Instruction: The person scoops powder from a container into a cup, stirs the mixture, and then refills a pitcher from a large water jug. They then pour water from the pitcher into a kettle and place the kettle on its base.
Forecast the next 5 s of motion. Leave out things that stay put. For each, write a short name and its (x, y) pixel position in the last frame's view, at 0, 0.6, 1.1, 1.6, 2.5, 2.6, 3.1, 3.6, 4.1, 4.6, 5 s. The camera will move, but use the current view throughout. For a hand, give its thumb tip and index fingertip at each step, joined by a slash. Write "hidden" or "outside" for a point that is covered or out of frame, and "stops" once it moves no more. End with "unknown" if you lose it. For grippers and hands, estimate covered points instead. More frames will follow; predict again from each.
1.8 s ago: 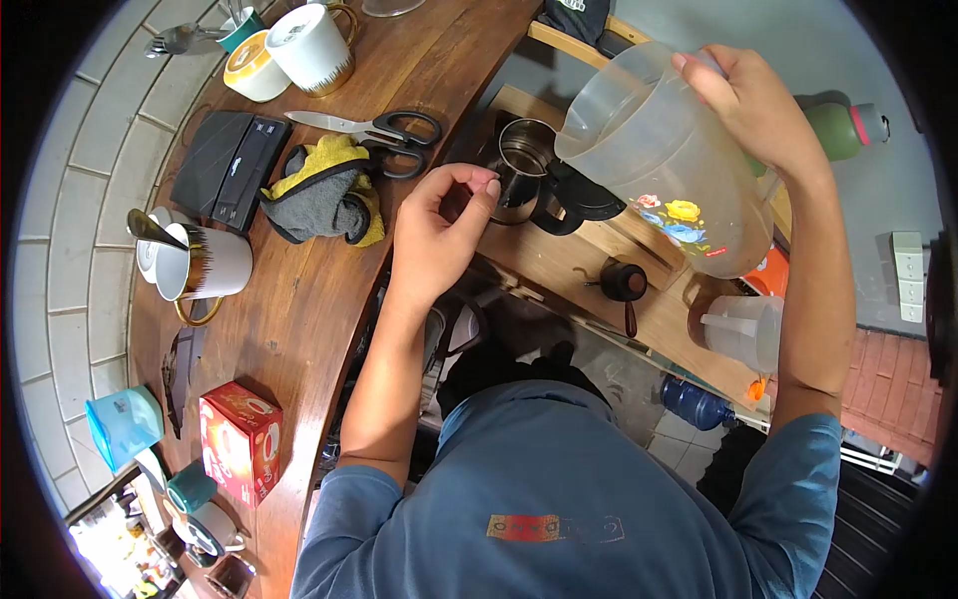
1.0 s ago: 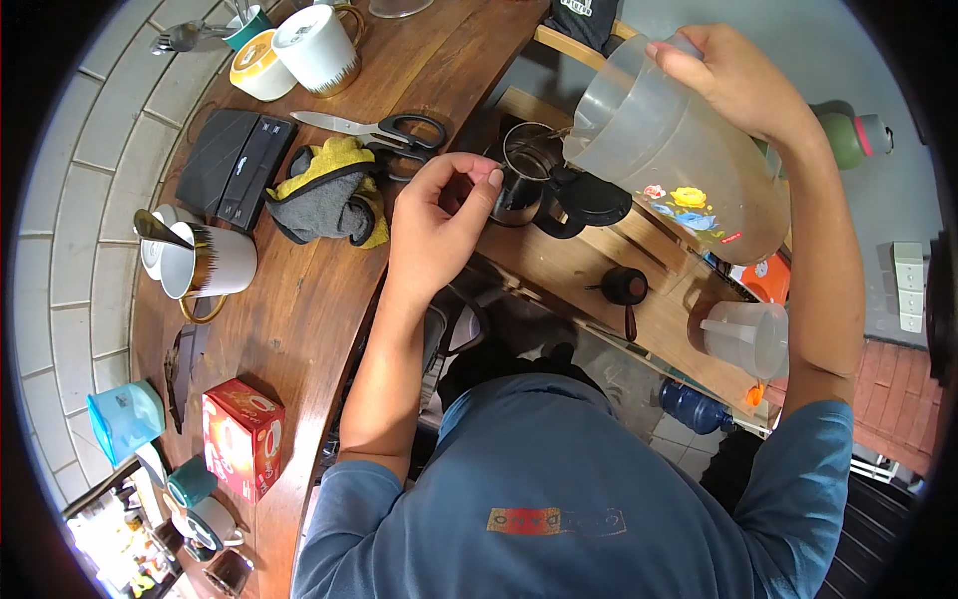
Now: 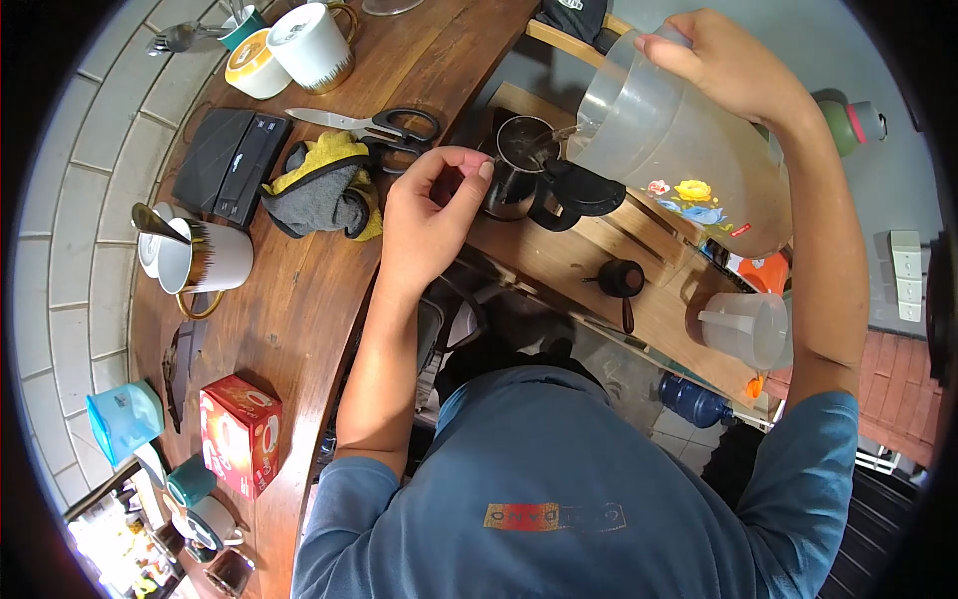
clear plastic pitcher with flower print: (681, 144) (681, 140) (675, 133) (670, 128) (808, 310) (812, 343) (770, 514) (723, 525) (641, 506) (622, 464) (631, 468)
large blue water jug: hidden hidden hidden hidden hidden hidden hidden hidden hidden (583, 514) (552, 518)
left hand: (486, 168)/(484, 164) (478, 184)/(479, 178) (474, 197)/(472, 189) (467, 202)/(467, 195) (700, 244)/(698, 236) (738, 276)/(738, 267) (789, 474)/(785, 471) (735, 511)/(735, 505) (648, 499)/(639, 486) (621, 457)/(611, 454) (634, 458)/(624, 455)
right hand: (652, 48)/(694, 69) (630, 43)/(671, 56) (613, 33)/(654, 44) (606, 34)/(648, 43) (897, 359)/(874, 368) (883, 400)/(861, 405) (765, 552)/(749, 556) (702, 541)/(698, 534) (630, 498)/(628, 494) (582, 505)/(577, 509) (553, 545)/(549, 551)

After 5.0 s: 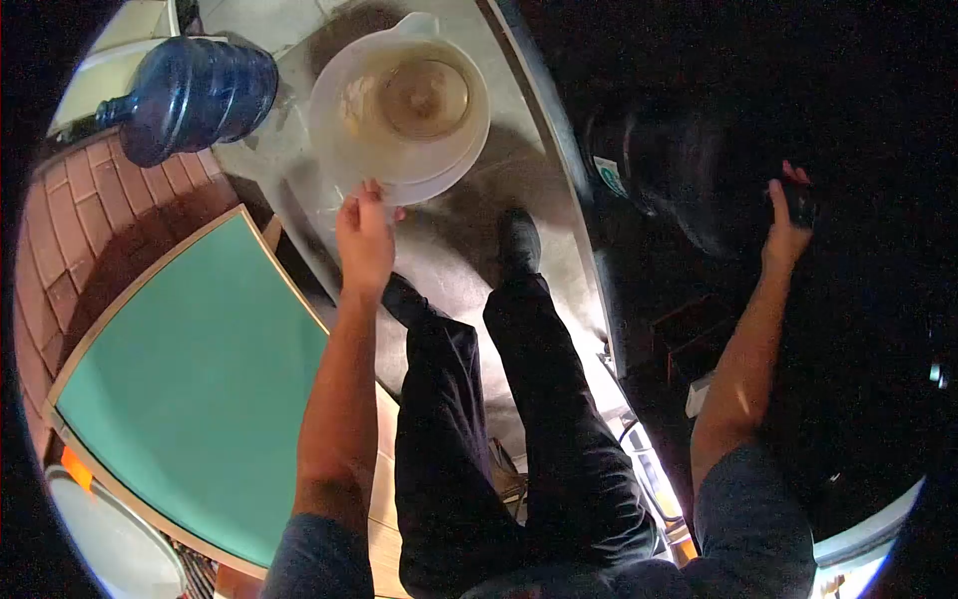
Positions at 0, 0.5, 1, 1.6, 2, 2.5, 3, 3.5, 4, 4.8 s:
clear plastic pitcher with flower print: (401, 114) (476, 127) (428, 146) (344, 183) (325, 217) (320, 231) (324, 225) (334, 222) (332, 229) (338, 223)
large blue water jug: (692, 172) (696, 171) (638, 136) (522, 121) (480, 124) (482, 123) (501, 118) stops
left hand: (369, 181)/(394, 193) (452, 205)/(435, 178) (404, 232)/(391, 215) (358, 251)/(345, 237) (354, 258)/(341, 252) (361, 251)/(349, 257) (358, 251)/(348, 258) (360, 253)/(353, 257) (352, 249)/(348, 254) (344, 252)/(343, 255)
right hand: (771, 179)/(786, 172) (760, 164)/(777, 153) (629, 130)/(654, 100) (449, 174)/(425, 140) (400, 191)/(380, 176) (378, 194)/(379, 190) (387, 192)/(385, 188) (385, 195)/(387, 190) (383, 199)/(382, 195) (386, 200)/(387, 197)

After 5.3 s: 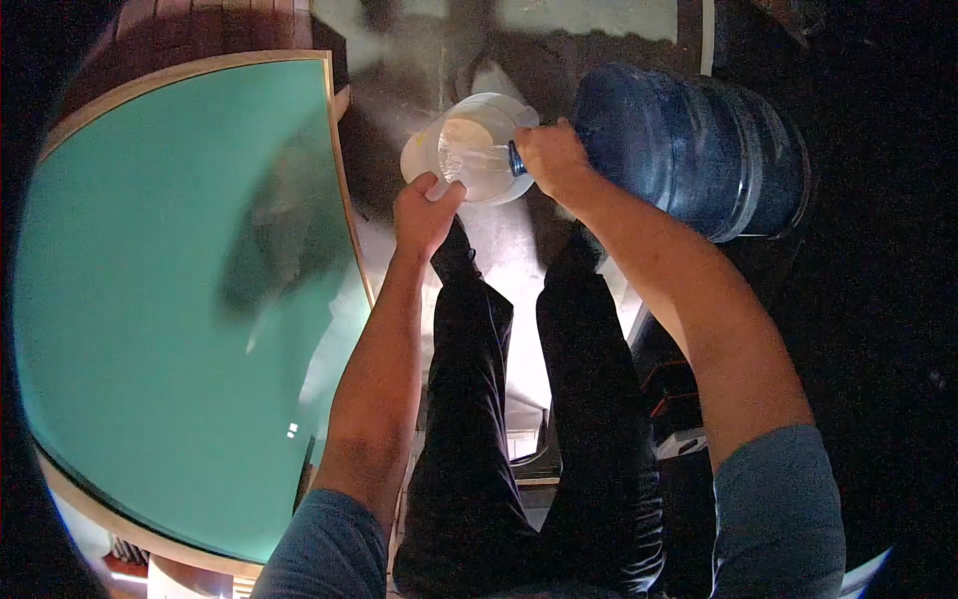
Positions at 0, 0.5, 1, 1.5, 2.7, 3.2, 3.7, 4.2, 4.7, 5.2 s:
clear plastic pitcher with flower print: (469, 150) (467, 147) (469, 147) (472, 147) (469, 147) (471, 147) (531, 135) (695, 141) (737, 152) (795, 172)
large blue water jug: (686, 153) (688, 151) (688, 152) (687, 152) (686, 150) (684, 151) (713, 148) (793, 192) (822, 264) (793, 281)
left hand: (455, 188)/(448, 187) (454, 182)/(446, 179) (453, 181)/(446, 184) (452, 181)/(446, 180) (443, 182)/(436, 196) (446, 185)/(440, 198) (480, 192)/(474, 210) (597, 192)/(601, 186) (616, 179)/(614, 184) (681, 167)/(676, 166)
right hand: (525, 150)/(527, 147) (519, 148)/(521, 148) (520, 147)/(523, 145) (519, 147)/(522, 147) (517, 146)/(519, 144) (520, 142)/(521, 139) (596, 137)/(587, 115) (776, 190)/(803, 153) (844, 272)/(864, 267) (833, 315)/(846, 315)

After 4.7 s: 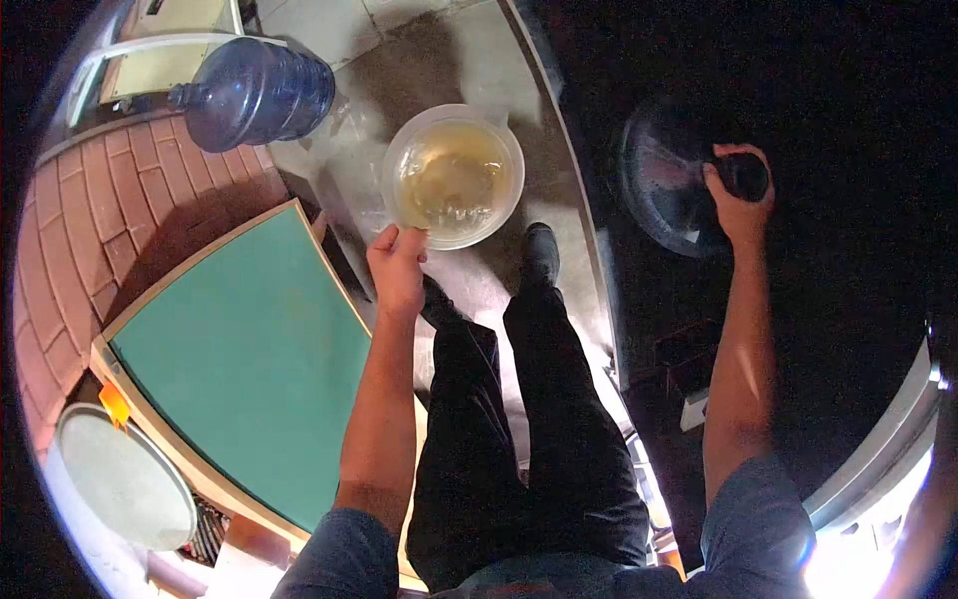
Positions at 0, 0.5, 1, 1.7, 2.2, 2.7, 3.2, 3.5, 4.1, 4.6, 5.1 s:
clear plastic pitcher with flower print: (454, 175) (496, 153) (542, 122) (622, 58) (632, 65) (632, 56) (632, 56) (632, 56) hidden hidden hidden
large blue water jug: (692, 177) (693, 209) (693, 203) (699, 216) (699, 216) (699, 216) hidden hidden hidden hidden hidden
left hand: (419, 228)/(424, 230) (442, 202)/(445, 202) (481, 167)/(485, 173) (585, 60)/(581, 65) (603, 63)/(593, 66) (486, 35)/(485, 41) unknown
right hand: (707, 169)/(723, 150) (747, 215)/(763, 207) (740, 233)/(760, 255) (649, 97)/(640, 95) (652, 101)/(643, 98) (612, 94)/(600, 93) (403, 296)/(415, 221) unknown

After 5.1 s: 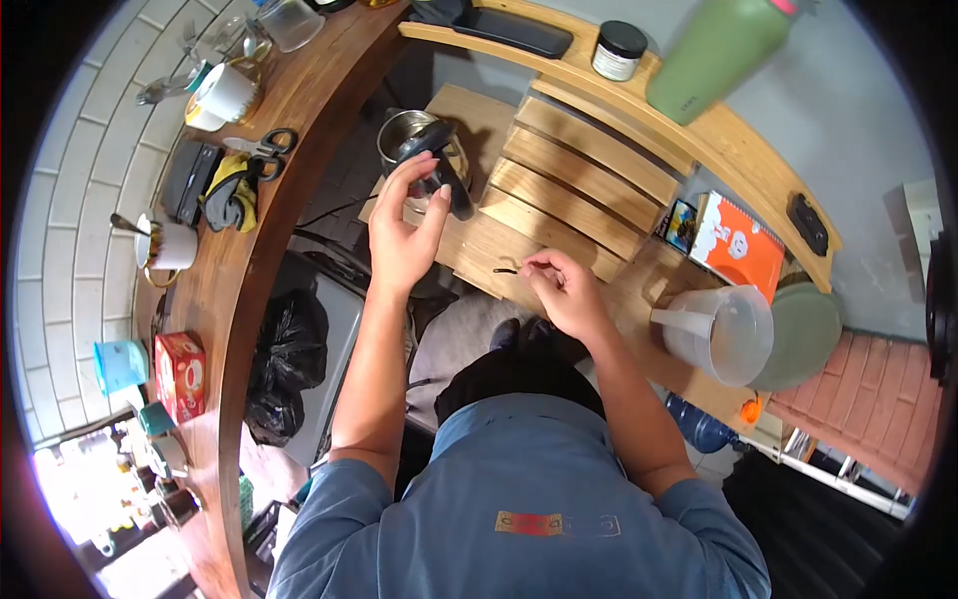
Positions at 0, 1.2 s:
left hand: (443, 191)/(433, 164) (381, 135)/(385, 122)
right hand: (525, 271)/(525, 268) (410, 149)/(412, 118)

